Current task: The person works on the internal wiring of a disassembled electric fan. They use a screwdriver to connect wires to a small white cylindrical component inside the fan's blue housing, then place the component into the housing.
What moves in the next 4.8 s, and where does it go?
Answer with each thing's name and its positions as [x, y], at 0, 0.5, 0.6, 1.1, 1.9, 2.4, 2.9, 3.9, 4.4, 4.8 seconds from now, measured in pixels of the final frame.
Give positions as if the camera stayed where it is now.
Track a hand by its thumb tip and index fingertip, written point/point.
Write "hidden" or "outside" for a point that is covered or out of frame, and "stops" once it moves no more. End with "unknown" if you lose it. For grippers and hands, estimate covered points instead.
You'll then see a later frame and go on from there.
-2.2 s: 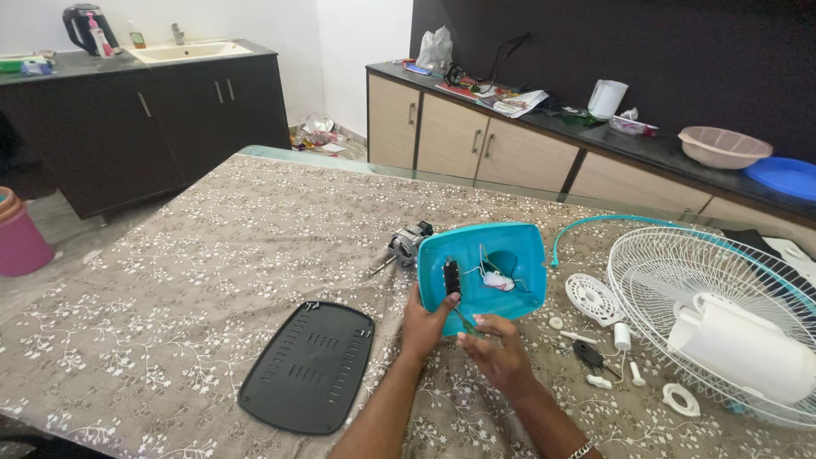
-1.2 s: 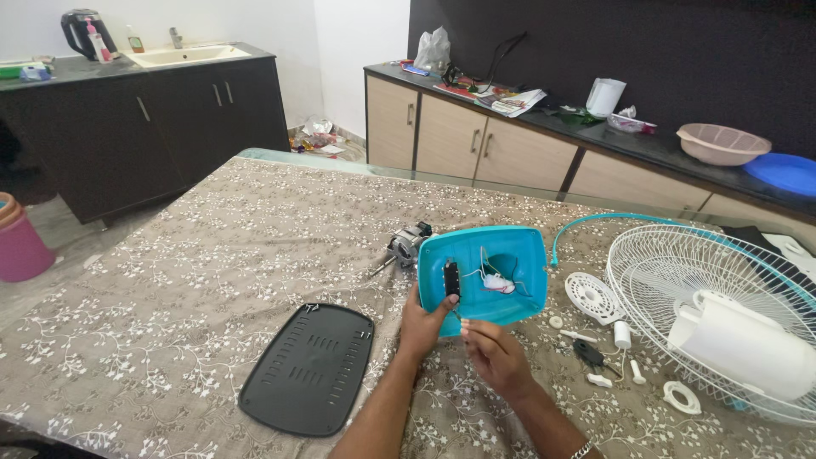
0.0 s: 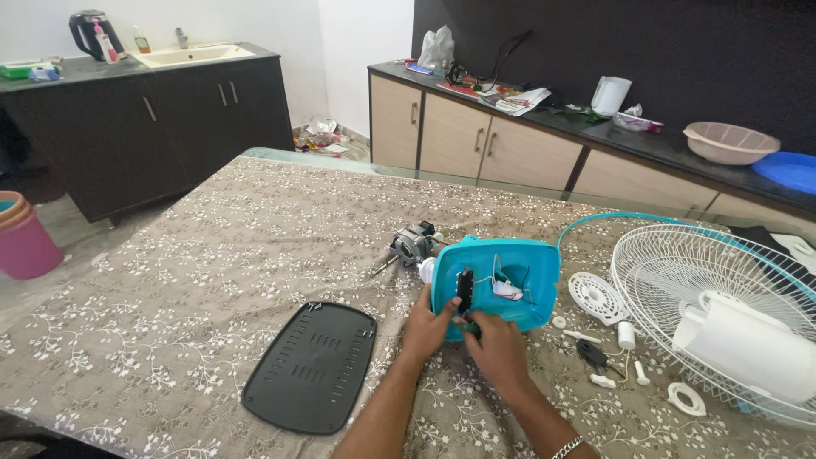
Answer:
green-handled screwdriver: [472, 326] [471, 326] [470, 326] [466, 330] [464, 331] [500, 316] [503, 318] [501, 317] [492, 319] [479, 303]
left hand: [458, 299]/[446, 291] [461, 300]/[446, 295] [459, 300]/[447, 293] [459, 304]/[446, 294] [455, 305]/[439, 288] [456, 307]/[444, 287] [463, 317]/[468, 306] [376, 333]/[354, 309] [427, 293]/[416, 272] [433, 280]/[436, 271]
right hand: [463, 328]/[470, 319] [461, 324]/[472, 323] [460, 324]/[472, 322] [462, 339]/[466, 323] [464, 344]/[460, 323] [478, 313]/[475, 310] [476, 320]/[470, 310] [485, 314]/[479, 307] [478, 310]/[475, 298] [451, 308]/[474, 287]

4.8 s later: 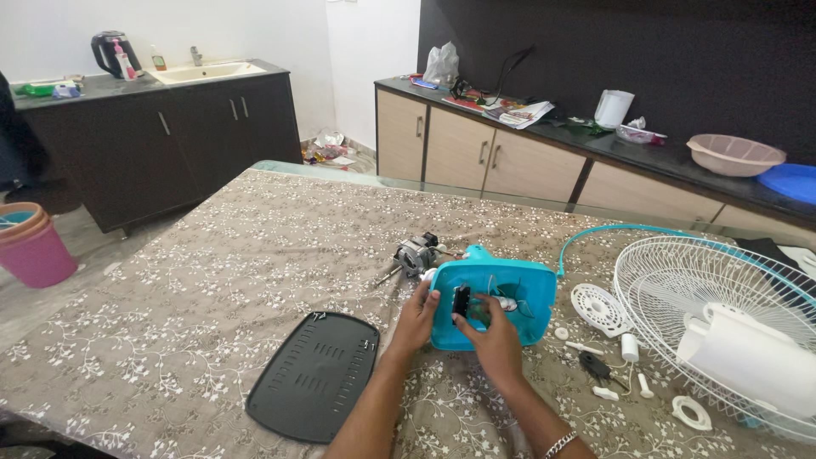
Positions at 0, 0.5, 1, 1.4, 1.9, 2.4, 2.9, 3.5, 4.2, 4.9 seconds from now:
blue fan base housing: [493, 302] [479, 299] stops
green-handled screwdriver: [482, 314] [468, 330] [541, 343] [556, 347] [533, 350] [528, 328] [499, 298] [500, 298] [505, 302] hidden
black push-button switch assembly: [460, 303] [459, 334] [531, 352] [540, 365] [531, 358] [546, 364] [564, 370] stops
white cylindrical capacitor with wires: [506, 303] [506, 303] [506, 303] [506, 303] [506, 303] [500, 300] [490, 298] [484, 297] [480, 303] [473, 305]
left hand: [437, 291]/[439, 282] [417, 284]/[424, 277] [411, 284]/[421, 278] [429, 286]/[417, 276] [496, 332]/[489, 303] [486, 301]/[468, 280] [479, 298]/[475, 293] [475, 301]/[473, 297] [463, 291]/[462, 289] [453, 289]/[453, 287]
right hand: [454, 319]/[477, 298] [446, 339]/[464, 320] [518, 353]/[536, 340] [532, 353]/[561, 339] [518, 369]/[527, 335] [514, 334]/[522, 330] [487, 300]/[486, 282] [485, 294]/[483, 294] [489, 294]/[485, 285] outside

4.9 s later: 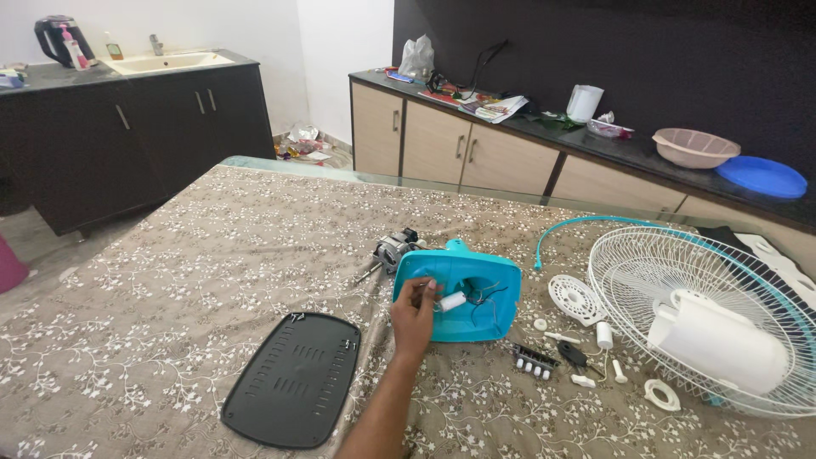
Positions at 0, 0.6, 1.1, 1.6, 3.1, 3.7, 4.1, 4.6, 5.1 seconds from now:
green-handled screwdriver: hidden hidden hidden [495, 321] [493, 338] [493, 335] [497, 332] [491, 341] [488, 343]
white cylindrical capacitor with wires: [453, 301] [460, 342] [483, 345] [475, 330] [476, 328] [477, 329] [493, 364] hidden hidden
left hand: [432, 284]/[432, 282] [450, 296]/[452, 290] [468, 308]/[468, 306] [455, 302]/[456, 302] [469, 331]/[473, 320] [462, 323]/[466, 316] [464, 328]/[467, 308] [464, 323]/[463, 324] [464, 322]/[460, 326]

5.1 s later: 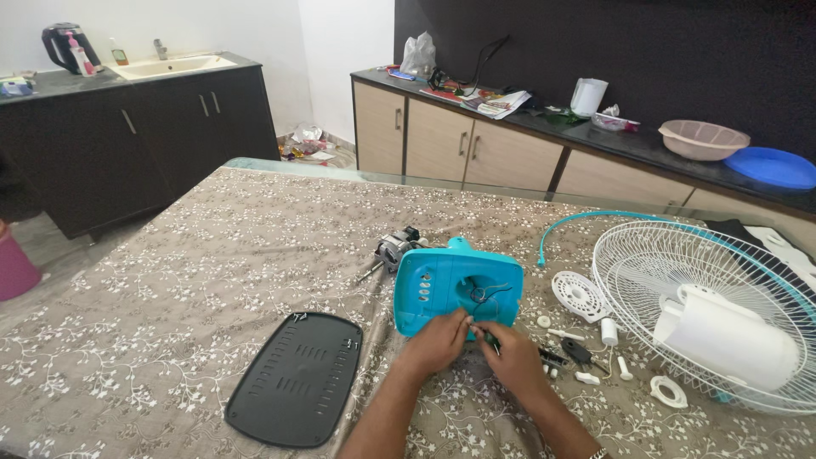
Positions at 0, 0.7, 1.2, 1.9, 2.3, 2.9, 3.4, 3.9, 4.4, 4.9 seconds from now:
green-handled screwdriver: [492, 342] [499, 337] [494, 339] [498, 337] [494, 337] [498, 336] [522, 318] [498, 328] [512, 332] [520, 334]
white cylindrical capacitor with wires: hidden hidden hidden hidden hidden [493, 357] [480, 346] [476, 348] [522, 371] [526, 374]
left hand: [468, 321]/[464, 324] [471, 326]/[475, 318] [471, 319]/[471, 326] [471, 329]/[473, 317] [468, 324]/[466, 324] [466, 311]/[466, 322] [488, 350]/[480, 314] [478, 341]/[466, 325] [474, 317]/[466, 302] [482, 308]/[475, 303]
right hand: [477, 334]/[478, 324] [481, 328]/[481, 323] [487, 338]/[483, 322] [482, 330]/[482, 323] [483, 337]/[480, 322] [485, 332]/[484, 321] [510, 307]/[501, 303] [481, 328]/[483, 322] [500, 335]/[508, 336] [496, 353]/[516, 332]

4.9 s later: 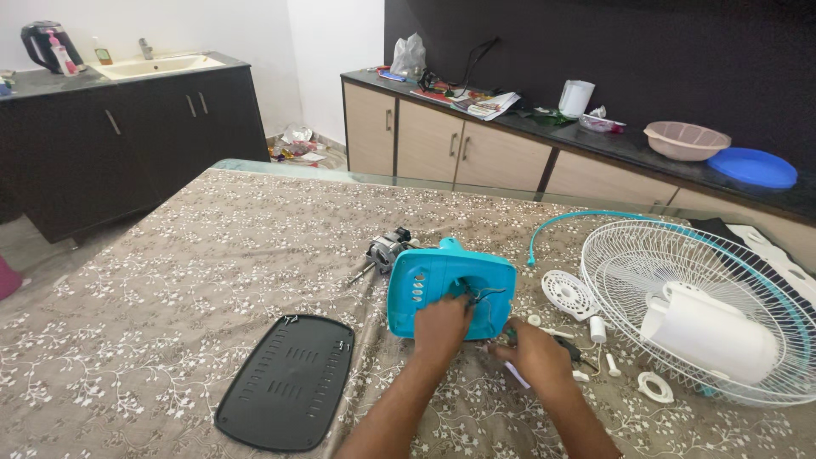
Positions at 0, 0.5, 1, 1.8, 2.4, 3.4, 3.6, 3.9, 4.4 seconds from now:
green-handled screwdriver: [510, 334] [490, 315] [490, 311] [502, 306] [511, 308] [503, 307] stops
white cylindrical capacitor with wires: [516, 374] [500, 406] stops
left hand: [473, 308]/[466, 303] [465, 309]/[459, 301] [451, 302]/[451, 300] [450, 325]/[452, 310] [458, 314]/[457, 306] stops
right hand: [487, 352]/[506, 332] [475, 317]/[484, 304] [475, 302]/[470, 299] [490, 307]/[492, 304] [504, 306]/[501, 306] [497, 305]/[495, 303] [494, 307]/[494, 302] [492, 308]/[492, 304] [493, 302]/[491, 302]

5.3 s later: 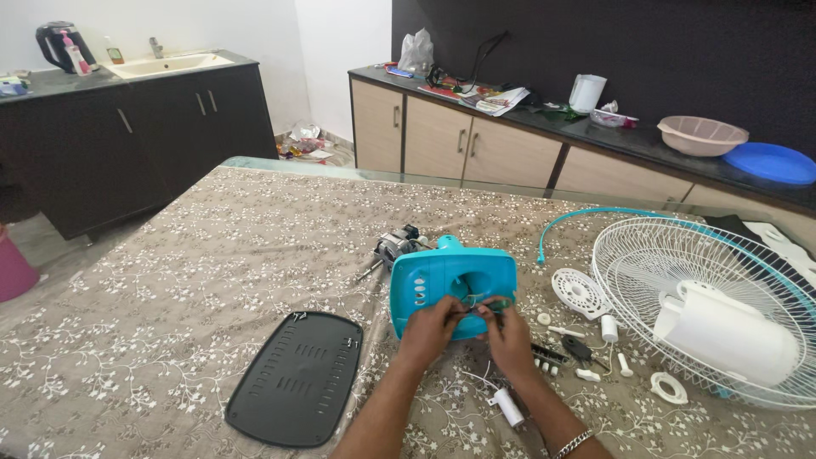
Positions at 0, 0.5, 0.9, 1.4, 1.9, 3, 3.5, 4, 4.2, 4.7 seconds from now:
right hand: [485, 311]/[484, 305] [500, 301]/[516, 284] [489, 311]/[504, 287] [494, 306]/[520, 275] [498, 303]/[528, 273] [481, 317]/[484, 311] [474, 317]/[479, 315] [478, 316]/[478, 315] [475, 320]/[477, 315] [475, 318]/[482, 306]

